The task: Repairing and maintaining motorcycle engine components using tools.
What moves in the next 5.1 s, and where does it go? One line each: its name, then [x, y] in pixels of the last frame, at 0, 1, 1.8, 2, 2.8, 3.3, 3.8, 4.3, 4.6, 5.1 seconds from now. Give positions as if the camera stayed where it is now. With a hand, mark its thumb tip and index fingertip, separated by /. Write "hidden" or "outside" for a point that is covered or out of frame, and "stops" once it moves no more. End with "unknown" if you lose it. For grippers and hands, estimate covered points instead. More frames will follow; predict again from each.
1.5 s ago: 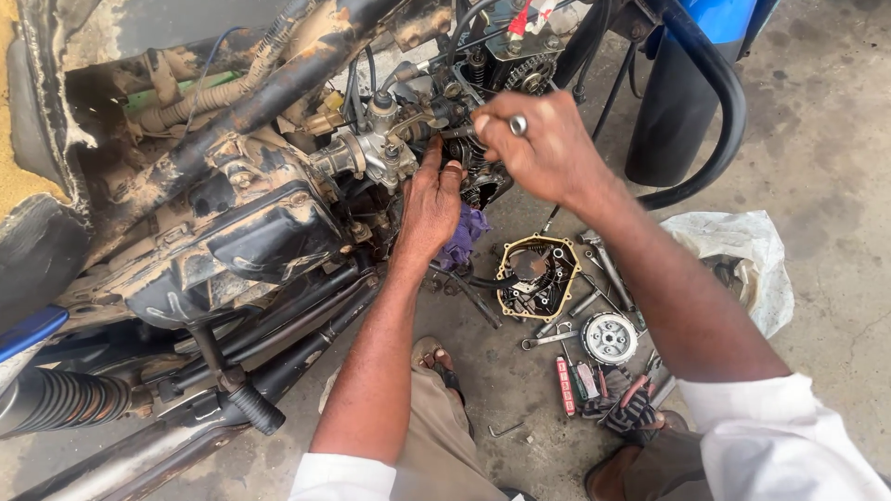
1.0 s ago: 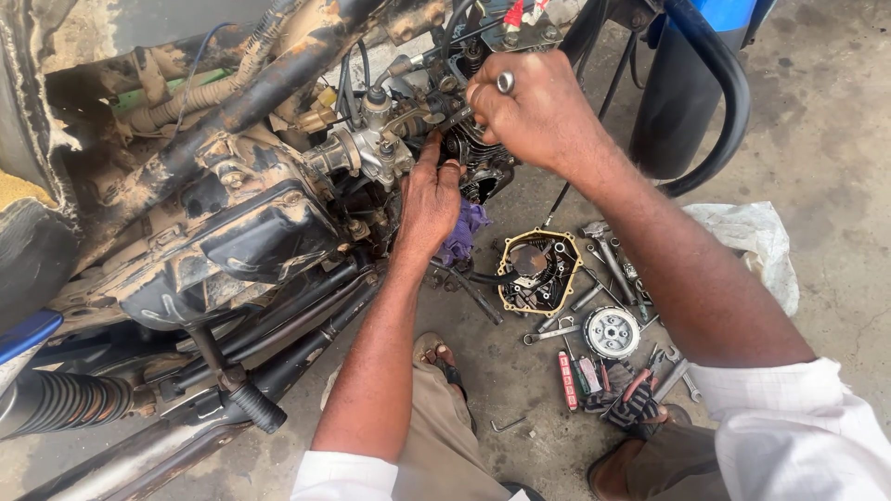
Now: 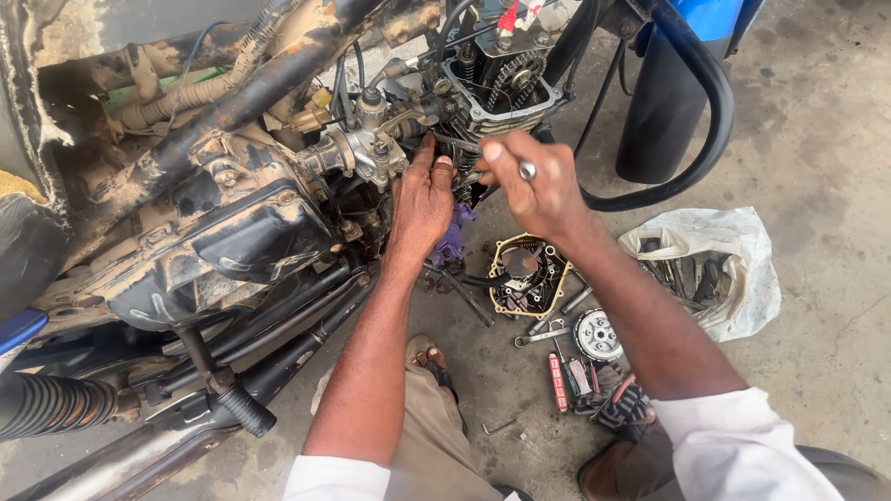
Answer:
slim silver ring spanner: [473, 149] [451, 191] [475, 153] [459, 209] [480, 161] [464, 100] [453, 195] [481, 159] [472, 136] [455, 196]
purple cloth: [452, 235] [450, 242] [461, 234] [451, 248] [462, 230] [463, 228] [450, 243] [465, 226] [467, 225] [438, 257]
left hand: [445, 159]/[429, 136] [445, 184]/[428, 137] [454, 152]/[430, 132] [458, 157]/[434, 135] [451, 172]/[431, 132] [458, 178]/[428, 133] [447, 182]/[430, 133] [457, 155]/[438, 127] [455, 165]/[434, 132] [451, 184]/[429, 138]
right hand: [484, 155]/[484, 137] [460, 239]/[464, 216] [502, 156]/[504, 156] [466, 244]/[469, 229] [503, 175]/[519, 182] [492, 115]/[492, 112] [463, 245]/[466, 222] [506, 174]/[520, 182] [501, 126]/[507, 129] [458, 239]/[462, 228]

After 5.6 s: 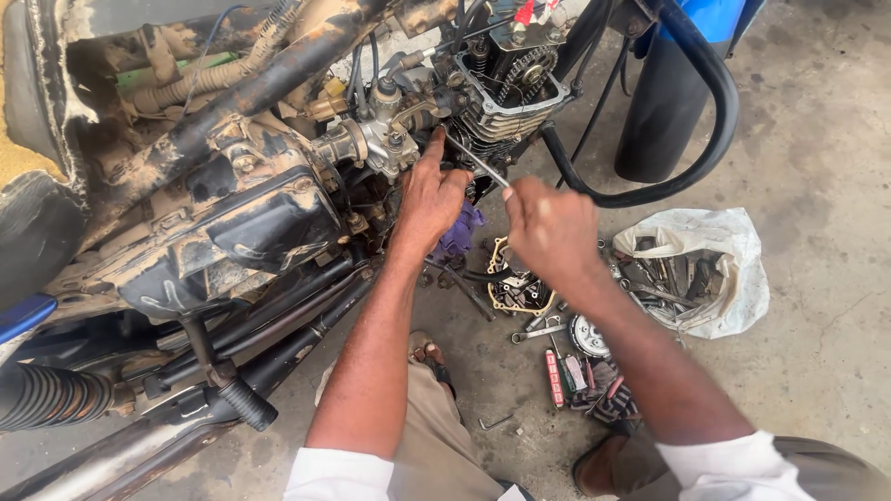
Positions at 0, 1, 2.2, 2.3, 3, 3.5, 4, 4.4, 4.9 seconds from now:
slim silver ring spanner: [483, 166] [457, 180] [460, 130] [471, 164] [478, 168] [469, 113] [459, 178] [474, 178] [481, 133]
purple cloth: [459, 231] [446, 252] [465, 223] [459, 230] [464, 224] [463, 224] [446, 250] [460, 227] [468, 220]
left hand: [463, 175]/[437, 130] [459, 179]/[435, 133] [457, 167]/[433, 127] [453, 168]/[429, 123] [456, 153]/[436, 127] [453, 163]/[433, 125] [462, 171]/[441, 126] [460, 160]/[430, 128] [467, 163]/[436, 128]
right hand: [507, 188]/[518, 192] [460, 236]/[471, 211] [477, 115]/[492, 130] [489, 188]/[492, 181] [503, 189]/[511, 195] [507, 87]/[507, 91] [456, 237]/[468, 211] [492, 208]/[496, 200] [515, 129]/[513, 132]

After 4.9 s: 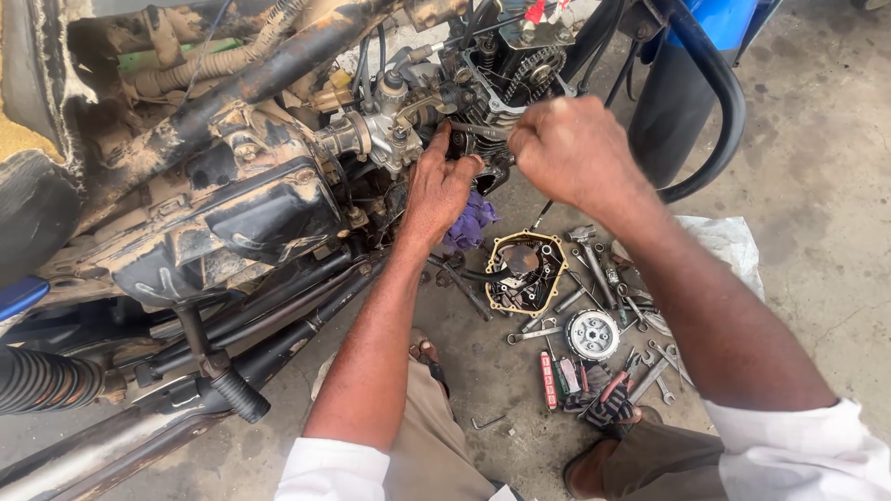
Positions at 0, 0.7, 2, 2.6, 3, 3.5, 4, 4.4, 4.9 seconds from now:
slim silver ring spanner: [489, 132] [459, 190] [474, 187] [462, 191] [490, 155] [490, 152] [503, 149] [499, 143] [477, 155]
purple cloth: [471, 220] [446, 240] [457, 237] [459, 236] [476, 220] [481, 217] [478, 213] [512, 190] [500, 195]
left hand: [472, 163]/[442, 125] [457, 173]/[440, 119] [470, 169]/[442, 126] [462, 171]/[440, 120] [482, 132]/[444, 119] [483, 127]/[448, 120] [484, 131]/[454, 117] [484, 153]/[451, 116] [474, 164]/[435, 124]
right hand: [523, 130]/[520, 133] [463, 228]/[470, 208] [477, 223]/[483, 218] [474, 232]/[478, 223] [504, 161]/[513, 169] [509, 152]/[508, 146] [515, 166]/[495, 174] [507, 216]/[494, 217] [487, 245]/[479, 236]

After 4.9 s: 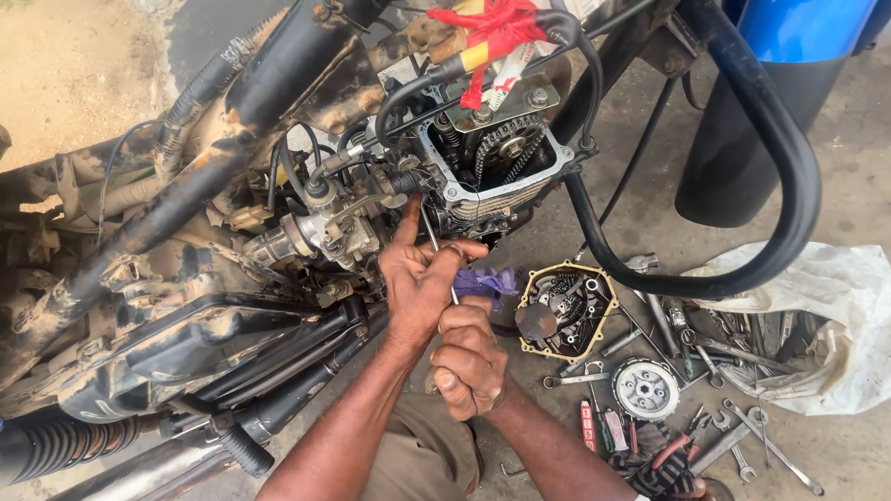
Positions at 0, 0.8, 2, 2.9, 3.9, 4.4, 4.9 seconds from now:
slim silver ring spanner: [440, 256] [432, 256] [430, 267] [417, 267] [434, 314] [431, 308] [423, 279]
purple cloth: [484, 284] [476, 282] [469, 282] [466, 305] [457, 327] [453, 326] [494, 288]
left hand: [451, 253]/[416, 198] [442, 254]/[410, 202] [440, 258]/[406, 204] [436, 266]/[406, 213] [448, 266]/[427, 223] [442, 260]/[424, 223] [453, 270]/[419, 223]
right hand: [438, 372]/[435, 355] [431, 379]/[427, 361] [427, 384]/[426, 371] [428, 366]/[420, 363] [449, 353]/[447, 341] [439, 347]/[439, 332] [447, 367]/[449, 363]

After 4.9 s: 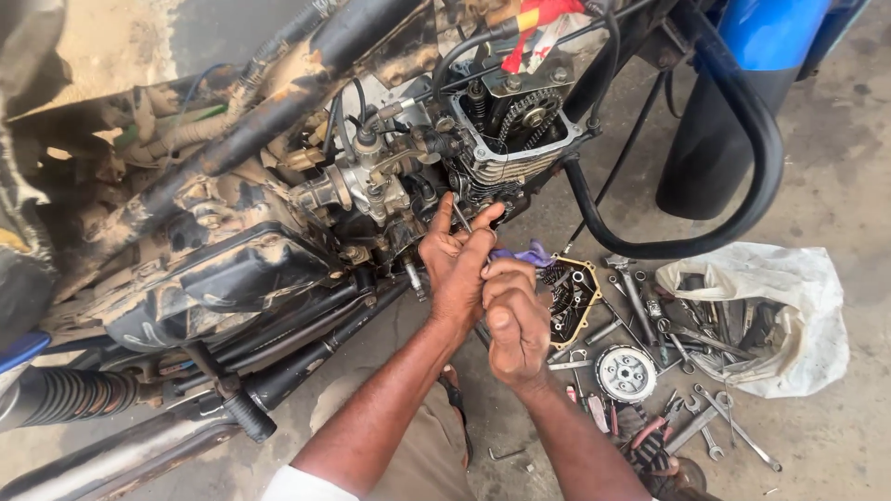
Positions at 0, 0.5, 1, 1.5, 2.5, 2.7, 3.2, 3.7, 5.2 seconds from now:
slim silver ring spanner: [469, 234] [471, 226] [469, 239] [462, 292] [437, 319] [548, 359] [562, 389] [571, 408] [571, 408]
purple cloth: [521, 256] [514, 254] [513, 255] [455, 312] [447, 311] [441, 307] [548, 413] [536, 392] hidden
white plastic tool sack: [760, 317] [760, 317] [760, 317] [760, 317] [760, 317] [760, 317] [760, 317] [760, 317] [745, 304]
left hand: [486, 236]/[448, 198] [482, 235]/[446, 193] [481, 240]/[444, 191] [427, 231]/[440, 218] [433, 274]/[423, 242] [423, 283]/[410, 255] [540, 385]/[535, 364] [536, 388]/[544, 391] [645, 351]/[671, 334]
right hand: [499, 307]/[491, 313] [493, 307]/[486, 313] [491, 318]/[484, 319] [475, 324]/[479, 313] [488, 320]/[489, 308] [592, 374]/[590, 361] [557, 407]/[560, 394] [539, 409]/[542, 394] [720, 350]/[712, 325]

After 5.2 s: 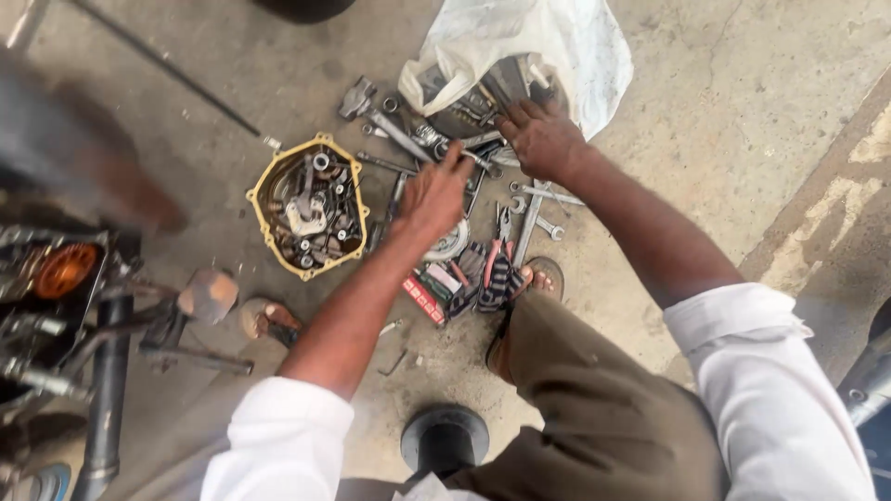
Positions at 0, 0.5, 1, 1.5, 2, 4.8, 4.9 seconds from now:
purple cloth: hidden [416, 112] [409, 132] [401, 156] [400, 374] [515, 57] [519, 59]
white plastic tool sack: [522, 63] [537, 63] [555, 62] [459, 52] stops
left hand: [445, 199]/[463, 160] [474, 111]/[467, 51] [463, 21]/[455, 22] [402, 157]/[390, 135] [385, 357]/[384, 349] [85, 154]/[43, 173] [77, 150]/[34, 168]
right hand: [524, 138]/[505, 112] [560, 79]/[558, 63] [566, 113]/[565, 94] [447, 179]/[449, 131] [472, 258]/[480, 243] [505, 56]/[510, 63] [504, 58]/[511, 62]

